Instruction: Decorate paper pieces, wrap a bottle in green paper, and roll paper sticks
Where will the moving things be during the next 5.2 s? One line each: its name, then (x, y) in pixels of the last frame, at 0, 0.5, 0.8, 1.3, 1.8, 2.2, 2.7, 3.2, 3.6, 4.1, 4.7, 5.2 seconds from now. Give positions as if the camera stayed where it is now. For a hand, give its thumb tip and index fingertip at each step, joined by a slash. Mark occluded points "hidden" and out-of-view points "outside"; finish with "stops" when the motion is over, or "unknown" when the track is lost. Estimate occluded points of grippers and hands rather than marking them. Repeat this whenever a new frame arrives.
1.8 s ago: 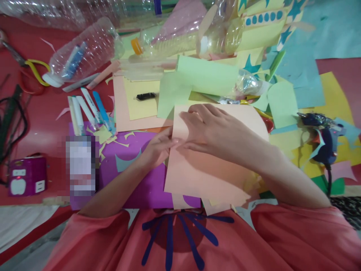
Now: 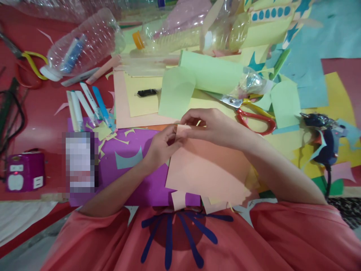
large peach paper sheet: (210, 162) (212, 162) (213, 163) (212, 163) (212, 165) (211, 165) (211, 167) (210, 167) (207, 167) (205, 167) (204, 166) (195, 153)
left hand: (188, 141)/(182, 136) (186, 135)/(175, 143) (186, 135)/(175, 142) (190, 139)/(182, 134) (186, 133)/(176, 140) (188, 134)/(177, 137) (188, 134)/(179, 136) (186, 131)/(174, 139) (183, 132)/(176, 138) (178, 127)/(170, 140) (184, 130)/(177, 142) (163, 115)/(155, 130)
right hand: (181, 131)/(183, 132) (181, 129)/(183, 133) (180, 129)/(185, 134) (194, 129)/(202, 135) (192, 134)/(195, 138) (192, 134)/(194, 135) (186, 131)/(189, 136) (183, 130)/(186, 134) (181, 130)/(182, 136) (178, 130)/(182, 134) (180, 130)/(184, 137) (210, 117)/(217, 124)

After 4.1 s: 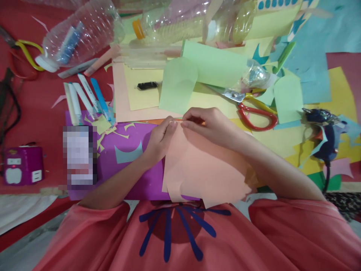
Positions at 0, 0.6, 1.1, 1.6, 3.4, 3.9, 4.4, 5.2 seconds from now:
large peach paper sheet: (206, 161) (205, 160) (196, 147) (192, 138) hidden hidden (205, 88) (223, 100)
left hand: (180, 120)/(171, 134) (185, 123)/(178, 136) (163, 108)/(155, 124) (157, 103)/(151, 118) (142, 95)/(154, 98) (161, 110)/(173, 101) (177, 118)/(175, 102) (186, 134)/(186, 106)
right hand: (179, 123)/(183, 128) (181, 124)/(185, 131) (212, 111)/(218, 118) (237, 98)/(240, 104) unknown

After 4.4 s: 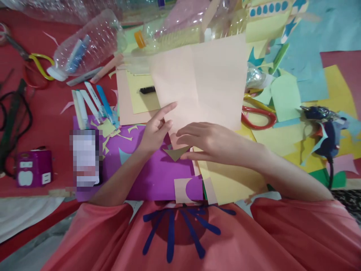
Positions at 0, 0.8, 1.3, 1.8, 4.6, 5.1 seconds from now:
large peach paper sheet: (203, 90) (221, 101) (218, 102) (195, 71) (169, 71) (174, 71)
scissors with red and yellow handles: (248, 108) (248, 108) (248, 108) (248, 108) (294, 123) (258, 147)
left hand: (178, 119)/(175, 105) (187, 134)/(186, 108) (179, 129)/(189, 127) (145, 111)/(150, 109) (145, 109)/(148, 103) (161, 114)/(155, 105)
right hand: (179, 159)/(177, 149) (213, 151)/(188, 122) (183, 157)/(174, 132) (272, 102)/(260, 91) (339, 100)/(258, 112) (264, 144)/(242, 153)

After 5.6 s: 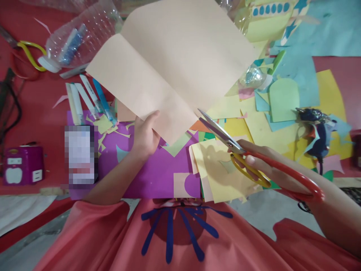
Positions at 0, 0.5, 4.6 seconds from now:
large peach paper sheet: (175, 68) (176, 69) (200, 86)
scissors with red and yellow handles: (243, 153) (233, 150) (230, 153)
left hand: (160, 111)/(154, 98) (162, 112)/(160, 109) (170, 118)/(167, 105)
right hand: (239, 155)/(230, 158) (231, 153)/(223, 158) (239, 159)/(219, 162)

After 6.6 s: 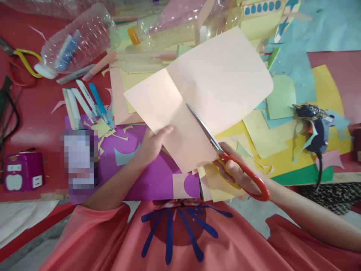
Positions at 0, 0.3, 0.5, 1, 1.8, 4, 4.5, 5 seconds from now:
large peach paper sheet: (203, 94) (202, 95) (203, 94) (203, 95) (216, 94) (235, 94) (234, 94) (239, 90)
scissors with red and yellow handles: (223, 155) hidden hidden hidden (224, 149) (218, 149) (216, 148) (217, 145)
left hand: (172, 126)/(171, 109) (172, 125)/(171, 110) (172, 125)/(171, 109) (174, 128)/(172, 112) (179, 133)/(178, 121) (173, 124)/(171, 114) (171, 124)/(171, 110) (173, 126)/(171, 111)

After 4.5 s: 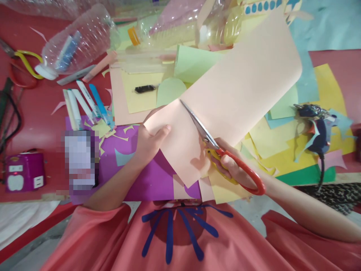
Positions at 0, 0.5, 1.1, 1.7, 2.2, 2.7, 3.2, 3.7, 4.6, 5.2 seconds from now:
large peach paper sheet: (234, 94) (240, 90) (242, 88) (220, 118) stops
small peach paper rectangle: hidden hidden hidden (176, 143) (177, 140) (178, 131) (173, 128) (182, 126) (186, 136) (186, 136)
scissors with red and yellow handles: (216, 148) (217, 146) (217, 146) (246, 144) (246, 147) (243, 116) stops
left hand: (171, 124)/(171, 111) (173, 127)/(171, 111) (173, 127)/(171, 111) (163, 125)/(161, 121) (163, 123)/(161, 118) (161, 113)/(160, 110) (159, 109)/(155, 106) (176, 126)/(174, 116) (182, 130)/(176, 114) (180, 129)/(177, 122)
right hand: (219, 156)/(206, 153) (230, 152)/(211, 157) (223, 150)/(205, 152) (237, 148)/(227, 145) (248, 154)/(240, 145) (248, 122)/(242, 115) (187, 161)/(182, 160) (186, 130)/(190, 136) (192, 129)/(191, 122) (194, 125)/(193, 123)

